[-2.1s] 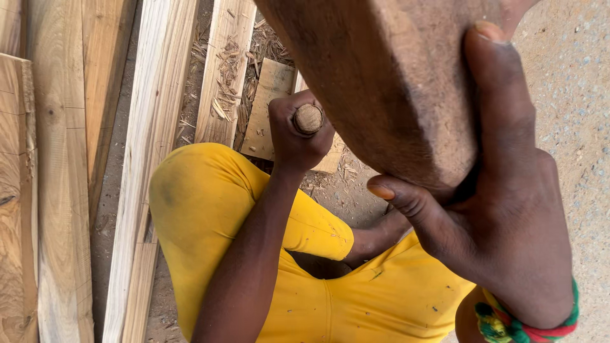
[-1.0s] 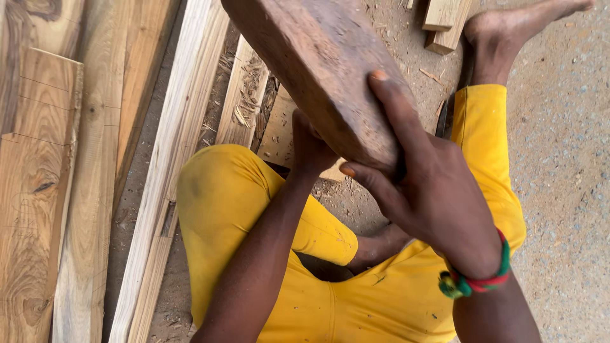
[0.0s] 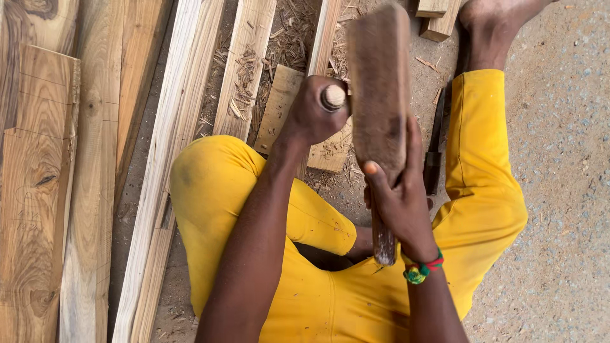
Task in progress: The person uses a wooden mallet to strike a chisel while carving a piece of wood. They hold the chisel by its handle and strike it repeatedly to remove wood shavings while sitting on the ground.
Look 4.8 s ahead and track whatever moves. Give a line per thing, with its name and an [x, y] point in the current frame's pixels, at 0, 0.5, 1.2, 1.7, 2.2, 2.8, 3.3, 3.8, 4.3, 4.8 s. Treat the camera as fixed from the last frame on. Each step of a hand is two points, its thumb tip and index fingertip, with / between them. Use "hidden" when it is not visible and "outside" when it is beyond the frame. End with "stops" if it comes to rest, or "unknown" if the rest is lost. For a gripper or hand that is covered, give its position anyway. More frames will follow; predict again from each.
dark wooden mallet: [380, 124] [379, 186] [392, 129] [264, 93] [256, 92] [306, 86] [313, 100] [339, 104] [337, 102] [391, 189]
wide chisel with round wooden handle: [333, 97] [307, 103] [302, 110] hidden hidden hidden hidden hidden hidden [373, 119]
left hand: [358, 100]/[343, 105] [334, 87]/[322, 110] [326, 96]/[316, 118] [332, 119]/[316, 113] [346, 128]/[323, 103] [353, 124]/[330, 97] [358, 125]/[337, 100] [347, 121]/[333, 121] [353, 135]/[335, 104] [379, 105]/[361, 119]
right hand: [369, 166]/[410, 121] [369, 201]/[403, 178] [379, 175]/[439, 130] [313, 163]/[337, 59] [319, 168]/[318, 84] [324, 153]/[346, 64] [325, 162]/[346, 79] [340, 158]/[368, 82] [342, 167]/[376, 96] [380, 206]/[412, 176]

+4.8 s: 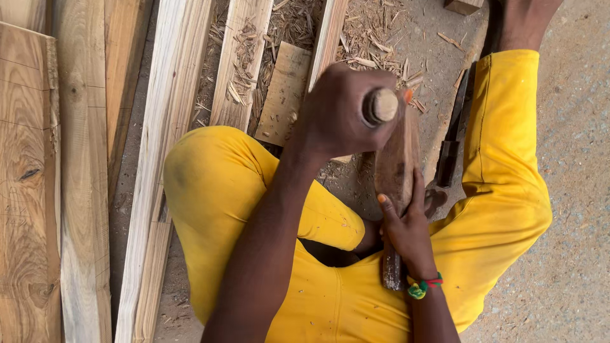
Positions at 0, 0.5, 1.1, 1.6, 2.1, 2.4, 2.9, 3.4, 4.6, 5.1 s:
dark wooden mallet: [395, 181] [389, 178] [388, 179] [384, 171] stops
wide chisel with round wooden handle: [380, 106] [314, 84] [346, 79] [234, 34] [228, 44] [202, 43] [214, 25] [210, 23] [216, 20] [237, 28]
left hand: [389, 89]/[366, 105] [353, 72]/[332, 92] [375, 80]/[361, 92] [301, 12]/[297, 43] [259, 2]/[265, 51] outside/[243, 47] outside/[251, 38] outside/[250, 39] outside/[258, 37] outside/[265, 40]
right hand: [382, 196]/[418, 164] [370, 197]/[408, 162] [370, 194]/[408, 160] [365, 194]/[404, 161] [347, 149]/[362, 121] [316, 96]/[319, 76] [314, 96]/[313, 91] [367, 87]/[367, 88] [345, 119]/[339, 101] [326, 141]/[313, 115]

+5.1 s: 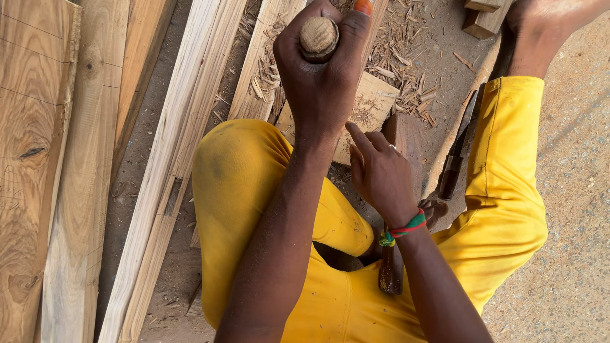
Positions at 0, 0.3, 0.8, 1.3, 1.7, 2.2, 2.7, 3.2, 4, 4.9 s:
wide chisel with round wooden handle: [318, 37] [315, 37] [373, 62] [403, 119] [439, 168] [376, 74] [396, 67] [404, 91] [381, 52] [374, 62]
left hand: [354, 13]/[344, 54] [352, 7]/[338, 59] [402, 52]/[387, 78] [427, 115]/[410, 122] [468, 133]/[434, 140] [429, 57]/[396, 83] [442, 61]/[409, 88] [428, 91]/[412, 104] [432, 35]/[407, 55] [424, 35]/[394, 81]
right hand: [355, 157]/[347, 129] [358, 148]/[348, 133] [410, 186]/[404, 170] [425, 201]/[425, 186] [420, 187]/[426, 172] [419, 182]/[430, 164] [415, 181]/[430, 163] [415, 178]/[433, 162] [414, 175]/[432, 158] [417, 172]/[433, 155]

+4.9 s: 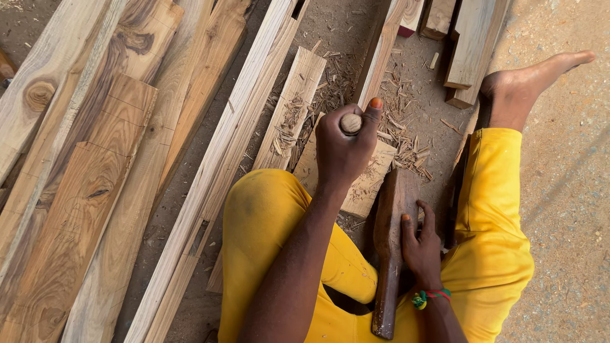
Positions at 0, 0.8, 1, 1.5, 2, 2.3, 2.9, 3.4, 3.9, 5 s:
wide chisel with round wooden handle: [351, 124] [321, 127] [320, 133] [363, 157] [393, 186] [378, 176] [355, 189] hidden hidden [335, 152]
left hand: [382, 105]/[368, 137] [347, 100]/[342, 136] [343, 100]/[338, 135] [383, 131]/[370, 161] [408, 161]/[390, 184] [391, 151]/[379, 176] [380, 173]/[369, 169] [362, 159]/[375, 158] [374, 166]/[383, 177] [368, 130]/[358, 147]
right hand: [406, 217]/[419, 201] [384, 207]/[417, 190] [380, 208]/[414, 190] [400, 199]/[414, 182] [515, 201]/[498, 199] [455, 237]/[451, 225] [317, 152]/[327, 160] [335, 150]/[352, 165] [343, 145]/[344, 140] [374, 241]/[410, 213]

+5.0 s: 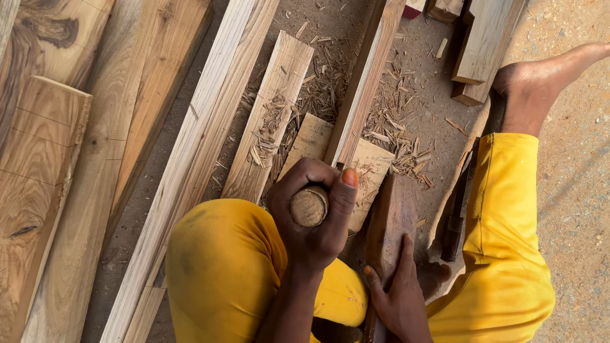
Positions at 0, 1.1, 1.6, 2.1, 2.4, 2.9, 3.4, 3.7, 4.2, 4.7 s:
dark wooden mallet: [389, 252] [389, 252] [389, 252] [389, 252] [389, 252] [393, 257] [423, 258] [389, 248] [382, 251] [380, 250]
wide chisel with round wooden handle: [310, 206] [341, 197] [369, 201] [362, 169] [356, 176] [357, 172] [355, 168] [356, 166] [359, 163] [357, 167]
left hand: [357, 177]/[343, 198] [378, 178]/[353, 203] [406, 188]/[383, 204] [414, 168]/[385, 192] [407, 167]/[376, 193] [392, 164]/[372, 183] [390, 159]/[370, 182] [390, 158]/[370, 180] [396, 158]/[372, 181] [398, 163]/[373, 183]
right hand: [367, 266]/[411, 232] [366, 279]/[410, 242] [364, 280]/[411, 245] [366, 273]/[412, 240] [365, 272]/[411, 237] [374, 272]/[418, 240] [398, 279]/[450, 248] [375, 262]/[415, 235] [367, 261]/[408, 242] [365, 261]/[406, 243]

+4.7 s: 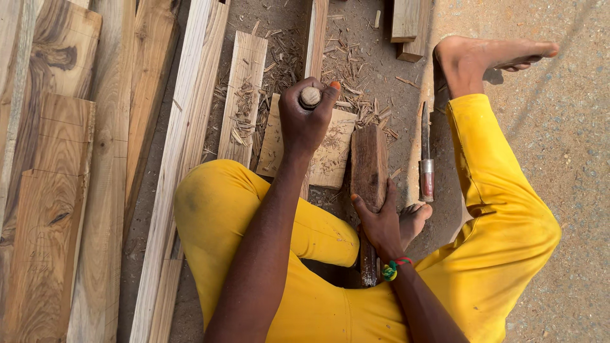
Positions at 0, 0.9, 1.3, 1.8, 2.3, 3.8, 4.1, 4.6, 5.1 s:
dark wooden mallet: [369, 191] [364, 188] [365, 188] [375, 192] [377, 190] [285, 51] [322, 84] [444, 132] [251, 57]
wide chisel with round wooden handle: [310, 97] [323, 99] [317, 100] [303, 106] [309, 116] hidden hidden [311, 108] hidden
left hand: [337, 83]/[326, 108] [351, 84]/[337, 109] [347, 82]/[329, 115] [333, 87]/[319, 120] [335, 102]/[326, 125] [334, 114]/[321, 116] [337, 110]/[322, 112] [338, 93]/[323, 119] [319, 110]/[315, 90]
right hand: [355, 198]/[390, 179] [356, 197]/[386, 179] [355, 200]/[386, 184] [363, 199]/[396, 189] [366, 195]/[398, 184] [331, 147]/[343, 37] [339, 153]/[367, 64] [427, 171]/[477, 114] [308, 145]/[306, 36]

